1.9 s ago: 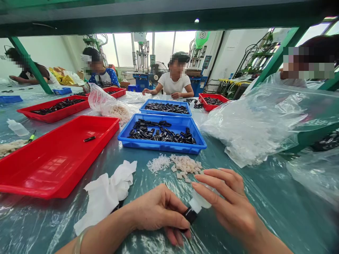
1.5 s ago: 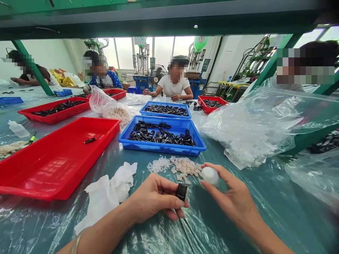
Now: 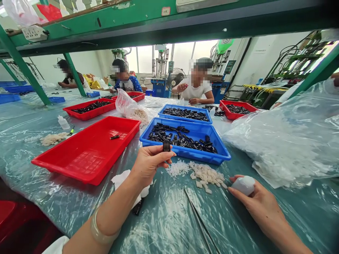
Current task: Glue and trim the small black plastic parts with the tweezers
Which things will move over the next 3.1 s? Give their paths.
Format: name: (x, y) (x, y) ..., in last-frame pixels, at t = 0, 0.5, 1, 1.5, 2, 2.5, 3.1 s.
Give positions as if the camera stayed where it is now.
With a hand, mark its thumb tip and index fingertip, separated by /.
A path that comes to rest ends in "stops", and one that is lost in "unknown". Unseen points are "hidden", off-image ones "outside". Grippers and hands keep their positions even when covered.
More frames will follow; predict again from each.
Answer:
small translucent glue bottle: (244, 186) (239, 199) (234, 208) (232, 212) (234, 213) (233, 208) (250, 185)
small black plastic part: (166, 147) (211, 208) (214, 217) (215, 221) (214, 219) (213, 217) (211, 215)
left hand: (177, 153)/(175, 149) (221, 224)/(218, 224) (223, 236)/(219, 237) (223, 240)/(218, 240) (221, 238)/(217, 238) (221, 236)/(218, 234) (217, 231)/(215, 228)
right hand: (230, 184)/(233, 179) (249, 196)/(231, 179) (252, 200)/(226, 188) (249, 205)/(225, 194) (250, 207)/(226, 197) (249, 200)/(225, 190) (237, 184)/(239, 180)

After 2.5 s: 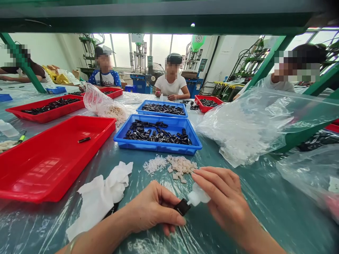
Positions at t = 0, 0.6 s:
small translucent glue bottle: (199, 195) (216, 169)
right hand: (211, 184)/(193, 179) (205, 170)/(208, 166)

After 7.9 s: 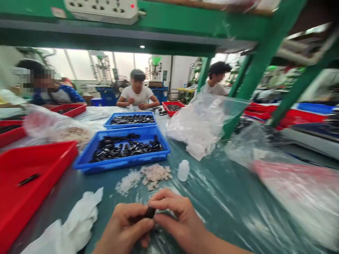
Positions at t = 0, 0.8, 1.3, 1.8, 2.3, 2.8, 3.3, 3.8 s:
small black plastic part: (150, 212) (128, 186) (123, 189) (128, 193) (147, 213) (150, 223) (151, 224) (151, 230)
tiny pale plastic insert: hidden hidden hidden hidden (155, 200) (154, 217) (154, 219) (154, 226)
left hand: (154, 222)/(152, 237) (135, 189)/(138, 190) (118, 174)/(134, 184) (121, 178)/(140, 191) (151, 217)/(156, 224) (155, 229)/(159, 238) (155, 230)/(159, 238) (153, 239)/(156, 245)
right hand: (154, 217)/(145, 209) (156, 200)/(148, 192) (141, 192)/(137, 201) (129, 192)/(131, 190) (153, 198)/(159, 202) (154, 216)/(159, 217) (154, 216)/(151, 216) (154, 223)/(151, 223)

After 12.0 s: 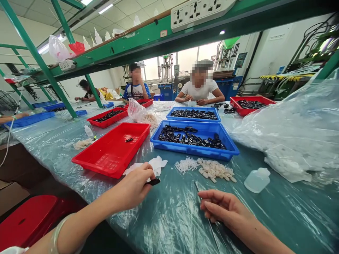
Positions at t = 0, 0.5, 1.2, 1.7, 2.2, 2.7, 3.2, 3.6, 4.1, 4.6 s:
small translucent glue bottle: (257, 180) (257, 180) (257, 180) (257, 180) (257, 180) (256, 179) (249, 179) (231, 189) (227, 194) (227, 197)
small black plastic part: (154, 181) (205, 201) (203, 196) (202, 192) (200, 188) (199, 186) (205, 193) (211, 203) (211, 206) (212, 207)
left hand: (149, 185)/(154, 185) (203, 201)/(208, 202) (207, 182)/(204, 190) (208, 186)/(207, 195) (207, 182)/(205, 189) (203, 177)/(203, 186) (210, 194)/(213, 196) (214, 206)/(220, 213) (215, 211)/(218, 218) (217, 212)/(219, 219)
right hand: (202, 199)/(196, 196) (207, 199)/(207, 198) (202, 203)/(209, 200) (202, 202)/(208, 202) (251, 170)/(262, 157) (251, 171)/(249, 166) (238, 180)/(236, 167) (240, 187)/(221, 171) (243, 187)/(221, 178) (242, 187)/(221, 181)

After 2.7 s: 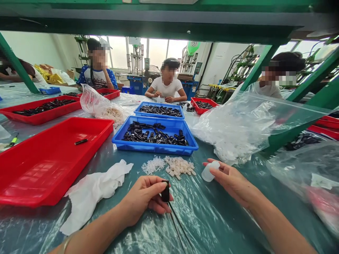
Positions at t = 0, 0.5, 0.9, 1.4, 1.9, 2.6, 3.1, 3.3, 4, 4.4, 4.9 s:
small translucent glue bottle: (210, 171) (206, 173) (194, 188) (191, 194) (190, 197) (192, 198) (192, 199) (193, 200) (194, 202) stops
small black plastic part: (165, 191) (171, 199) (176, 210) (177, 213) (178, 214) (178, 214) (178, 214) (178, 215) (179, 217) stops
left hand: (169, 182)/(170, 189) (176, 200)/(178, 199) (180, 214)/(184, 218) (180, 220)/(183, 225) (182, 222)/(184, 226) (182, 221)/(184, 228) (183, 222)/(184, 229) (183, 222)/(183, 229) (183, 223)/(183, 233) (184, 225)/(184, 234) (183, 225)/(182, 235)
right hand: (208, 166)/(205, 160) (199, 176)/(197, 163) (200, 184)/(186, 172) (203, 185)/(186, 180) (203, 186)/(186, 182) (203, 187)/(186, 185) (202, 187)/(187, 185) (201, 188)/(186, 187) (200, 190)/(186, 189) (202, 192)/(186, 190) (202, 198)/(186, 191)

